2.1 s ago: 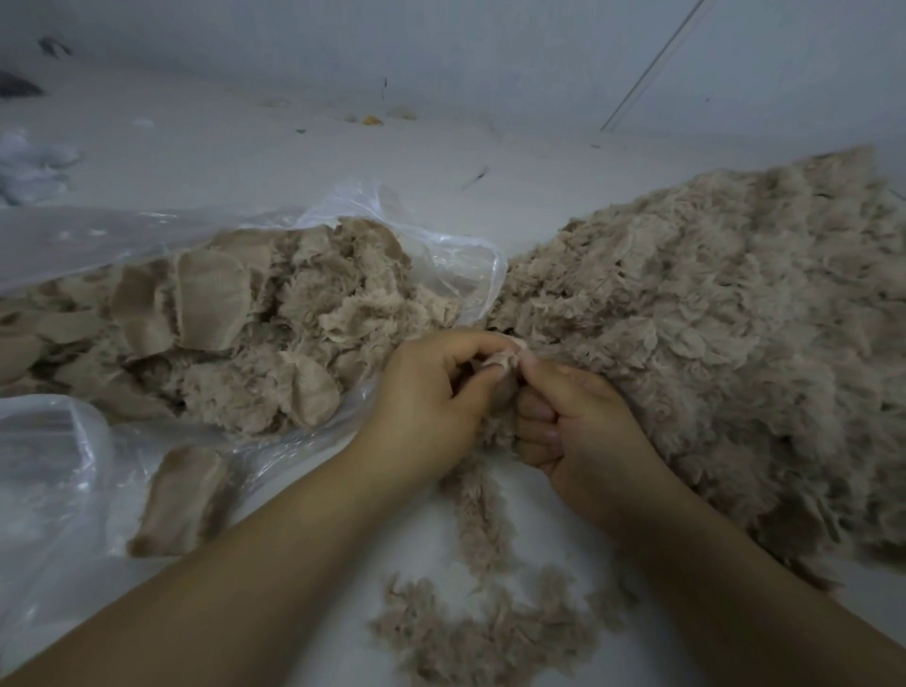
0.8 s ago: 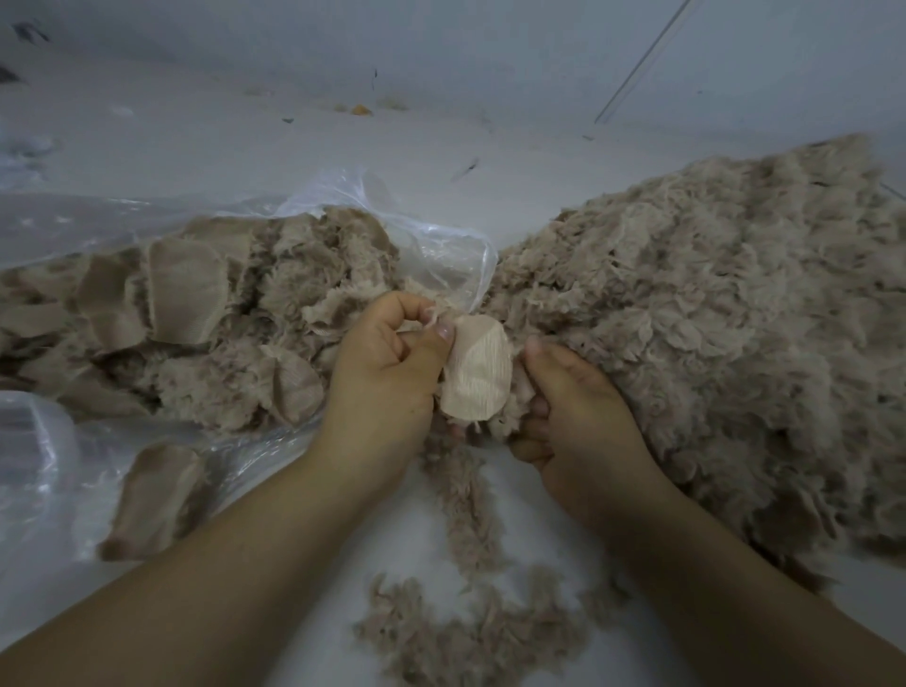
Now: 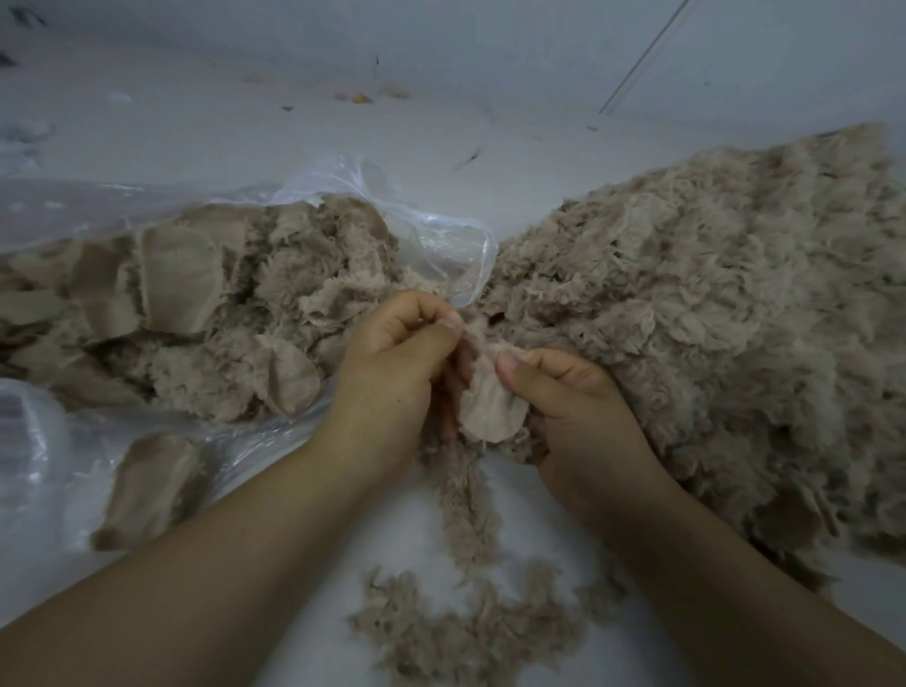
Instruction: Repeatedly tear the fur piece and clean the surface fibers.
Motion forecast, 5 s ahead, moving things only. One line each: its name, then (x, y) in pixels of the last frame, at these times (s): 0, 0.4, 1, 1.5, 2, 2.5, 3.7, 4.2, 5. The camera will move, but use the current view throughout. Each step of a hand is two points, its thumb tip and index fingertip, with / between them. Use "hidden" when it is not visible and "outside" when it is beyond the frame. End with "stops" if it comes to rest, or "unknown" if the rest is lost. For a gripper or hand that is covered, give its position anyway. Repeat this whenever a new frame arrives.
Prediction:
beige fur piece: (491, 395) (483, 400) (512, 369) (501, 377) (508, 369) (510, 372) (371, 268) stops
beige fur piece: hidden hidden hidden (462, 353) (462, 353) (462, 353) (475, 410) (485, 369) (496, 374)
left hand: (463, 323)/(468, 339) (439, 310)/(446, 345) (484, 400)/(489, 392) (537, 412)/(495, 447) (491, 496)/(496, 504) (510, 455)/(514, 456) (426, 414)/(476, 375) (459, 385)/(471, 368) (482, 361)/(483, 371)
right hand: (501, 357)/(477, 382) (488, 364)/(479, 388) (534, 328)/(486, 370) (523, 331)/(476, 381) (535, 329)/(487, 367) (529, 326)/(512, 380) (528, 332)/(484, 358) (506, 356)/(478, 352) (505, 332)/(509, 377)

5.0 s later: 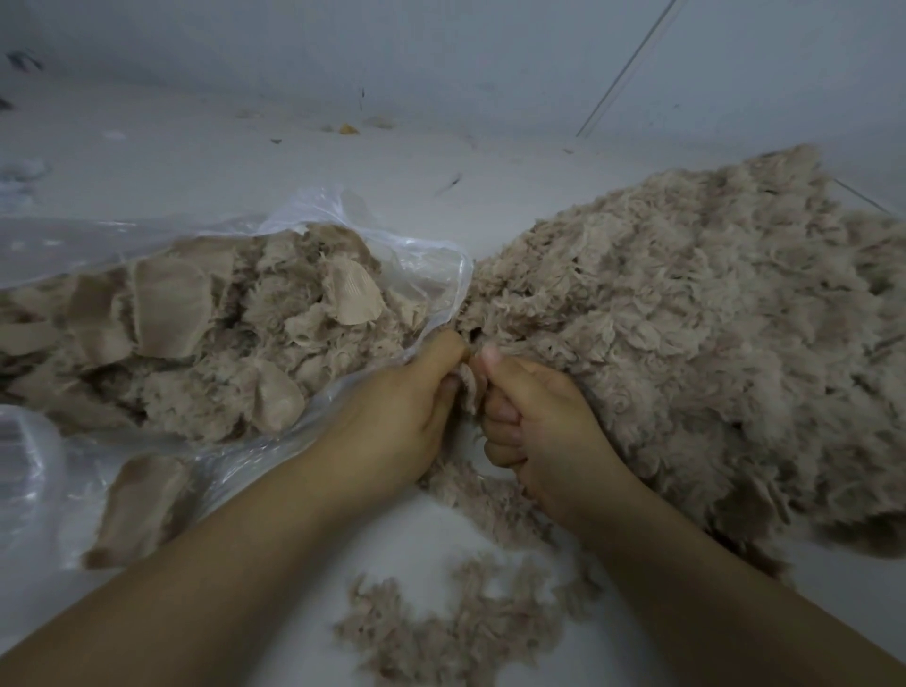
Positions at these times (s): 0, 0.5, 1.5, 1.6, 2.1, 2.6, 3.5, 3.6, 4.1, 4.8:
beige fur piece: (470, 385) (466, 384) (508, 422) (511, 422) (515, 427) (510, 428) (463, 395) (465, 423) (475, 396) (475, 410)
left hand: (458, 373)/(460, 383) (444, 391)/(450, 385) (447, 391)/(479, 380) (439, 390)/(470, 362) (433, 405)/(463, 367) (442, 413)/(460, 428) (454, 338)/(449, 362) (467, 367)/(465, 378) (449, 351)/(441, 381) (481, 478)/(478, 493)
right hand: (478, 345)/(484, 388) (484, 365)/(482, 389) (498, 357)/(528, 412) (502, 356)/(524, 404) (509, 358)/(531, 399) (503, 359)/(532, 402) (465, 385)/(471, 400) (463, 391)/(459, 404) (495, 353)/(480, 388) (477, 362)/(468, 402)

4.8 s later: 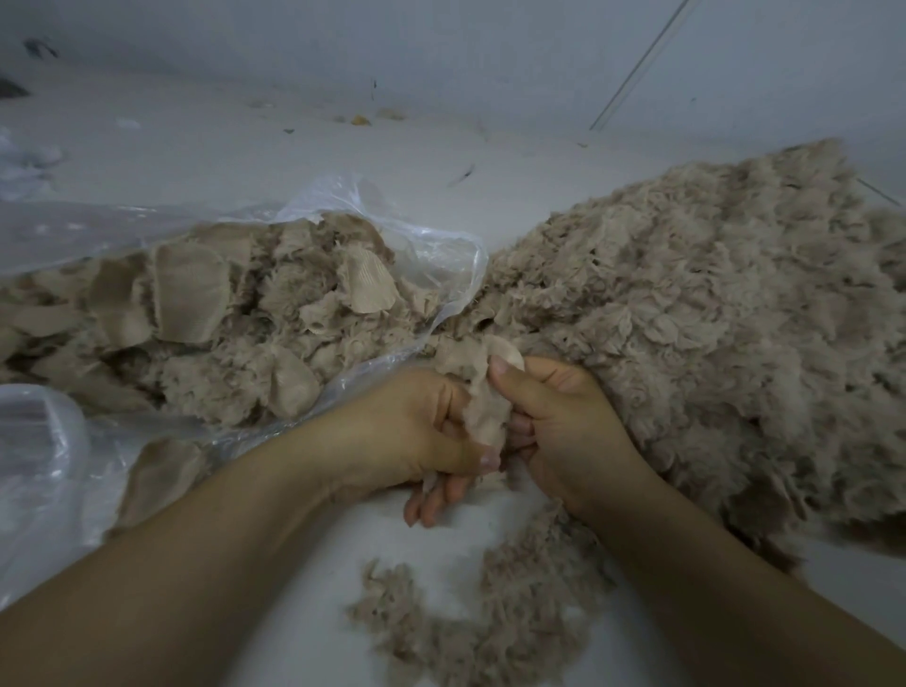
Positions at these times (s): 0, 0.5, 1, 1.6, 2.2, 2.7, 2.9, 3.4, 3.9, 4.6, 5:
beige fur piece: (490, 399) (493, 387) (463, 353) (388, 334) (315, 316) stops
beige fur piece: hidden hidden hidden (459, 377) (471, 367) (471, 368) (461, 362) (462, 366) (472, 381) (451, 384) (464, 415)
left hand: (494, 467)/(492, 482) (487, 387)/(436, 401) (446, 340)/(441, 359) (306, 312)/(314, 319) (463, 369)/(456, 370) (463, 341)/(460, 351) (446, 326)/(443, 336) (427, 328)/(428, 336) (464, 360)/(451, 381) (421, 352)/(418, 382) (450, 350)/(444, 388)
right hand: (491, 353)/(483, 392) (486, 357)/(469, 380) (481, 366)/(482, 397) (480, 377)/(479, 393) (487, 367)/(469, 364) (486, 361)/(487, 390) (479, 366)/(483, 388) (490, 351)/(504, 384) (487, 353)/(475, 383) (467, 374)/(503, 400) (471, 386)/(493, 401)

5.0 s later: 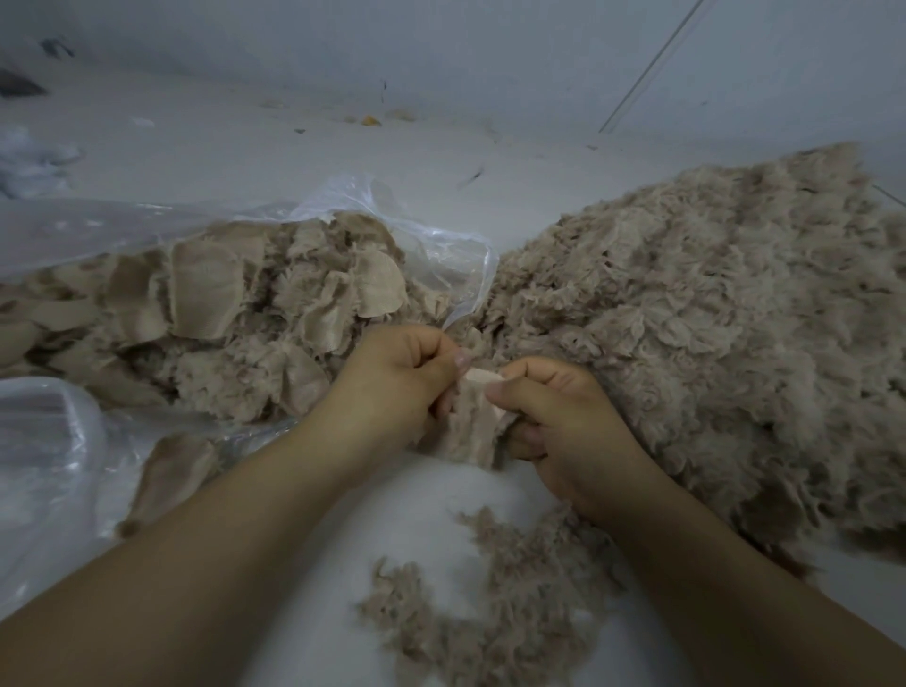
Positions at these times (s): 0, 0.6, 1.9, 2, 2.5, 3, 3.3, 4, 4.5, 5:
beige fur piece: (474, 415) (476, 400) (496, 391) (495, 387) (497, 390) (506, 405) (412, 294) (357, 284) stops
beige fur piece: hidden hidden hidden hidden hidden hidden (463, 378) (482, 366) (469, 392) (491, 363)
left hand: (461, 350)/(454, 388) (442, 319)/(431, 363) (501, 388)/(482, 428) (495, 386)/(466, 429) (476, 508)/(500, 486) (483, 416)/(511, 350) (365, 276)/(389, 275) (477, 386)/(480, 396) (442, 333)/(454, 326) (470, 367)/(479, 368)
right hand: (481, 386)/(504, 402) (493, 362)/(489, 401) (508, 352)/(488, 377) (507, 358)/(493, 383) (502, 356)/(476, 376) (507, 360)/(474, 379) (508, 357)/(497, 388) (511, 359)/(485, 354) (492, 359)/(506, 380) (507, 347)/(512, 387)

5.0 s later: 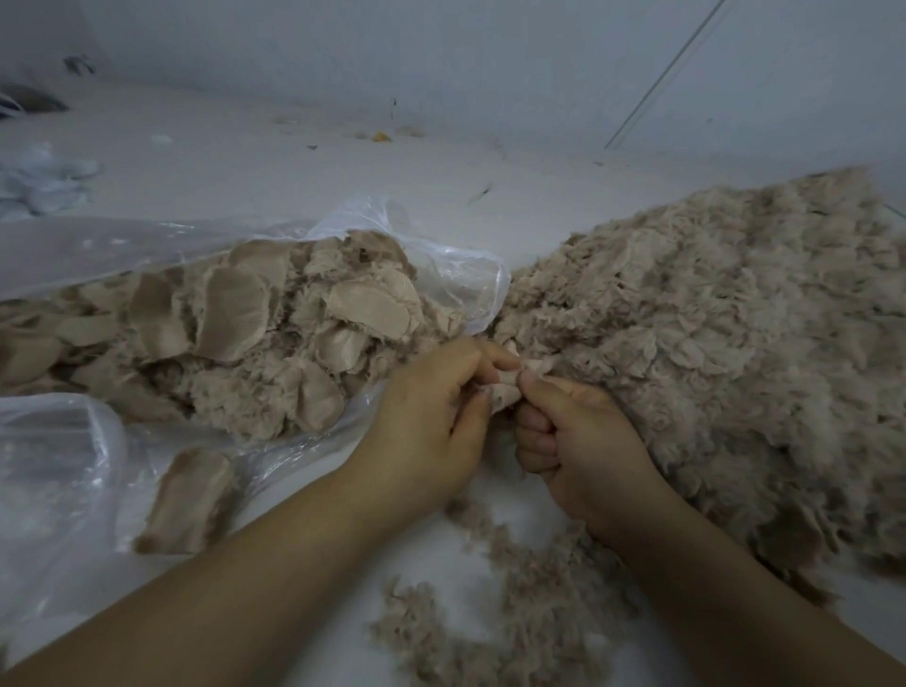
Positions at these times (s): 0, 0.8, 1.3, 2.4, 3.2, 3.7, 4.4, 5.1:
beige fur piece: (505, 382) (520, 382) (490, 419) (518, 400) (498, 395) (503, 403) (423, 359) (341, 314)
left hand: (484, 385)/(493, 387) (496, 383)/(511, 377) (462, 403)/(504, 396) (438, 381)/(459, 376) (488, 374)/(472, 375) (453, 336)/(449, 365) (390, 318)/(407, 304) (482, 387)/(480, 321)
right hand: (519, 365)/(525, 406) (513, 361)/(514, 414) (498, 401)/(503, 433) (533, 367)/(555, 422) (534, 356)/(513, 397) (509, 382)/(499, 419) (529, 365)/(509, 405) (518, 380)/(488, 391)

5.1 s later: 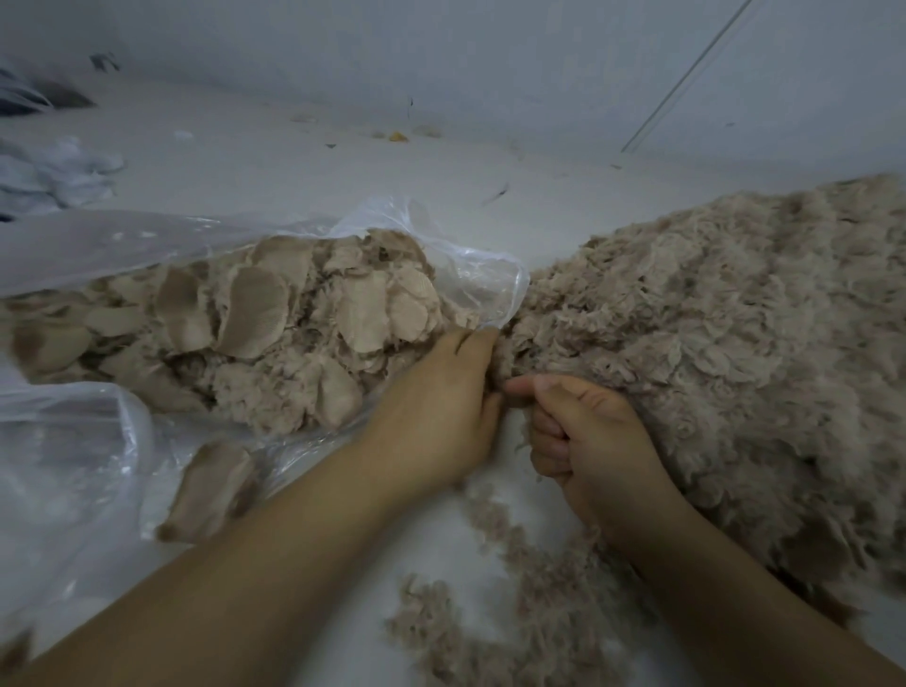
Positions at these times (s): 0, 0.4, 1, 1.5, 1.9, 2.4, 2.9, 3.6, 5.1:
beige fur piece: hidden (502, 373) (520, 420) (523, 442) (474, 439) (502, 434) (515, 397) (507, 389) (523, 405)
left hand: (499, 388)/(498, 322) (473, 375)/(488, 374) (477, 381)/(500, 387) (528, 420)/(552, 411) (494, 416)/(512, 390) (513, 375)/(504, 401) (457, 383)/(465, 412) (501, 389)/(503, 393) (537, 429)/(495, 460)
right hand: (535, 382)/(506, 392) (531, 374)/(503, 406) (520, 389)/(501, 405) (529, 375)/(499, 409) (554, 352)/(542, 398) (516, 401)/(510, 431) (539, 373)/(540, 412) (542, 378)/(567, 416) (540, 372)/(518, 416)

